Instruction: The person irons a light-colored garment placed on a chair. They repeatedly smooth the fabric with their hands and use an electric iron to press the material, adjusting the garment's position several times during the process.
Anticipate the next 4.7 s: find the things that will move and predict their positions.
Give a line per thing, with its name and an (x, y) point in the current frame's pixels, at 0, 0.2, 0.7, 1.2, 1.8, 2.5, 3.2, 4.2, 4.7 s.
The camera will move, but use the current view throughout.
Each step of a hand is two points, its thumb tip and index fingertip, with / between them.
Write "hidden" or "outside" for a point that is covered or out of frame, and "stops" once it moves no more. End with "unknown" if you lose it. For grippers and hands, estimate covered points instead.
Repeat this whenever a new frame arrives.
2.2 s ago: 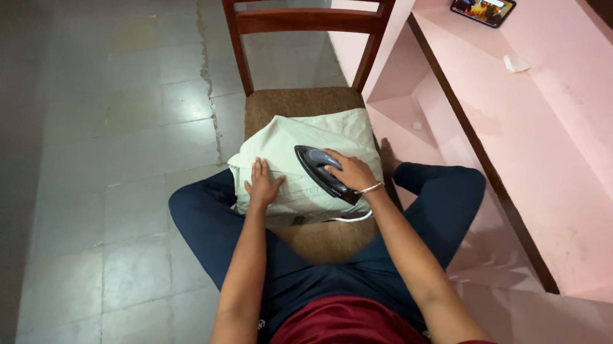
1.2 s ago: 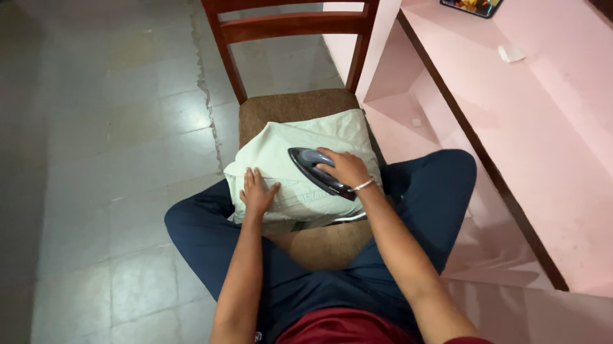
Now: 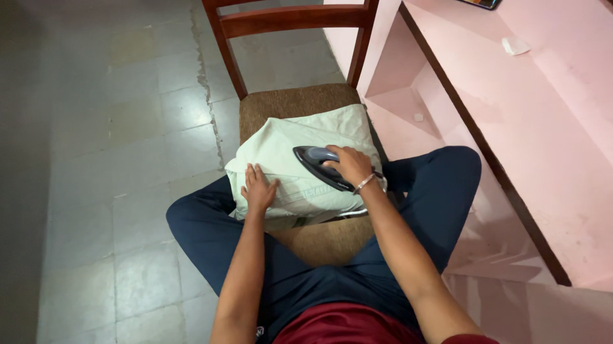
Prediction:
black and blue electric iron: (328, 167) (336, 169) (315, 161) (333, 163) (331, 161) (323, 161) (325, 159) (350, 161) (322, 159)
right hand: (324, 165)/(328, 148) (332, 165)/(336, 149) (308, 160)/(309, 145) (329, 160)/(331, 146) (326, 157)/(327, 143) (319, 158)/(320, 145) (312, 157)/(321, 144) (341, 151)/(354, 144) (309, 151)/(320, 144)

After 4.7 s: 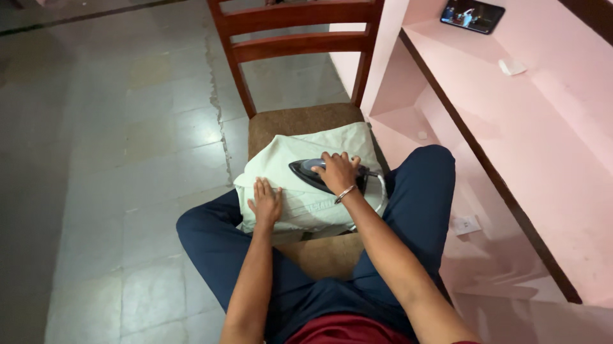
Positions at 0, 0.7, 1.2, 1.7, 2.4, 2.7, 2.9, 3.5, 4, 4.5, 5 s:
black and blue electric iron: (326, 175) (359, 171) (338, 171) (346, 173) (329, 177) (329, 177) (350, 176) (353, 174) (332, 178) (359, 176) (347, 175)
right hand: (313, 168)/(324, 161) (354, 160)/(364, 156) (327, 162)/(337, 155) (338, 164)/(348, 157) (317, 172)/(327, 163) (319, 173)/(328, 163) (342, 168)/(352, 161) (342, 165)/(353, 159) (319, 173)/(329, 164) (350, 167)/(361, 161) (335, 167)/(347, 160)

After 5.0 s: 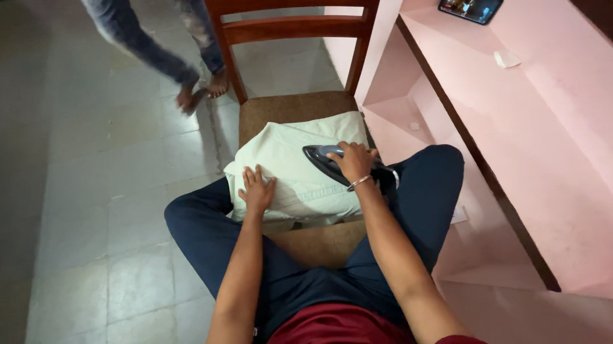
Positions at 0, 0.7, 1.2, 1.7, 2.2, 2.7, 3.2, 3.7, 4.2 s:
black and blue electric iron: (339, 163) (334, 166) (337, 163) (317, 166) (334, 166) (345, 168) (316, 168) (342, 168) (339, 164)
right hand: (328, 155)/(339, 149) (325, 158)/(335, 151) (326, 154)/(337, 147) (305, 161)/(316, 152) (323, 160)/(337, 152) (333, 160)/(352, 155) (302, 167)/(319, 155) (329, 164)/(348, 157) (326, 160)/(345, 153)

